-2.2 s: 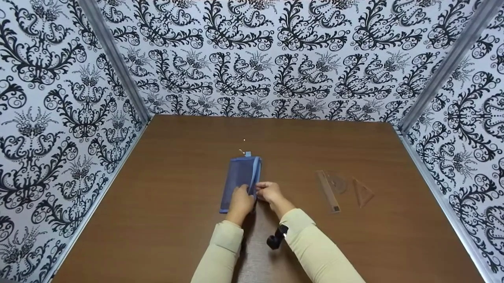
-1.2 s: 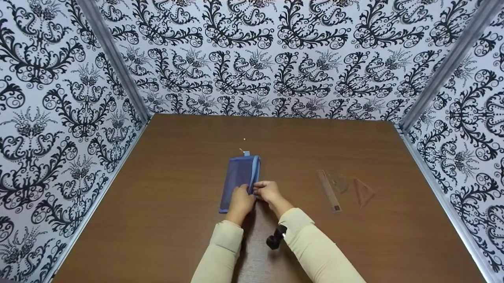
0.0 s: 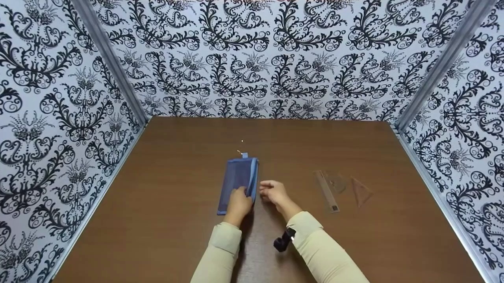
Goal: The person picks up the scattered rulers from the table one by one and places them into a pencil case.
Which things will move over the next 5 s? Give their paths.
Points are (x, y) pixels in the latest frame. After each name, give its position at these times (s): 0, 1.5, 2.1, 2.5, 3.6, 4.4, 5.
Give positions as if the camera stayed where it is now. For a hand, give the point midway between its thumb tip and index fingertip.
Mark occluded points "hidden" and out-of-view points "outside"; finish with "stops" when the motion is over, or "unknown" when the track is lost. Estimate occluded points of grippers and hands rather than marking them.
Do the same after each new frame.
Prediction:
right hand: (262, 190) (275, 183) (281, 183) (290, 182) (313, 183) (324, 187) (329, 191)

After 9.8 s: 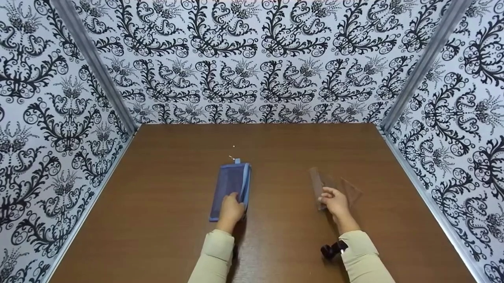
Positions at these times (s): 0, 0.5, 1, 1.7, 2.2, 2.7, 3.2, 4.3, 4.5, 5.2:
clear straight ruler: (317, 189) (317, 186) (314, 184) (304, 181) (299, 179) (291, 177) (282, 178) (265, 184) (262, 185) (255, 187)
right hand: (323, 197) (322, 195) (319, 192) (310, 190) (304, 187) (295, 185) (287, 186) (271, 191) (268, 191) (260, 193)

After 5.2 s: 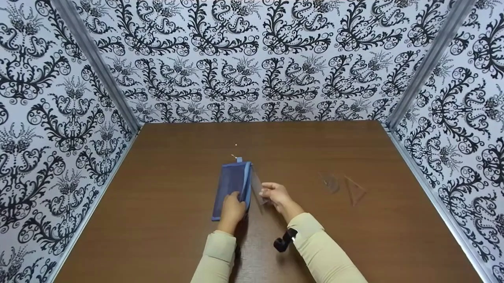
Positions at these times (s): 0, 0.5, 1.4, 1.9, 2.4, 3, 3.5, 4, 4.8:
clear straight ruler: (257, 186) (252, 186) (245, 188) (242, 189) hidden hidden hidden hidden hidden
right hand: (262, 192) (257, 193) (248, 194) (245, 194) (246, 194) (246, 195) (245, 195) (245, 195) (251, 193)

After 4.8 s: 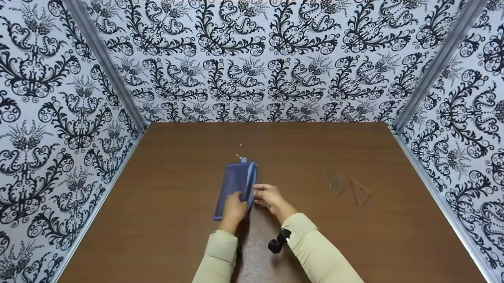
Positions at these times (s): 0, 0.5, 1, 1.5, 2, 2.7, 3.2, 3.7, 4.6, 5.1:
right hand: (255, 193) (263, 191) (272, 186) (282, 183) (288, 183) (297, 182) (302, 183) (307, 181) (322, 178) (329, 176)

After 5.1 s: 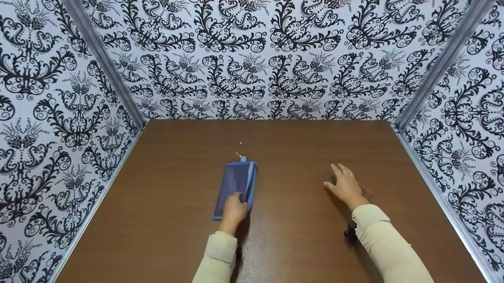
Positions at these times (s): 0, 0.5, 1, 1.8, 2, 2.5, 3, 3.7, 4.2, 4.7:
right hand: (330, 176) (336, 176) (337, 178) (336, 179) (337, 179) (336, 180) (336, 179) (337, 180) (338, 181) (340, 179)

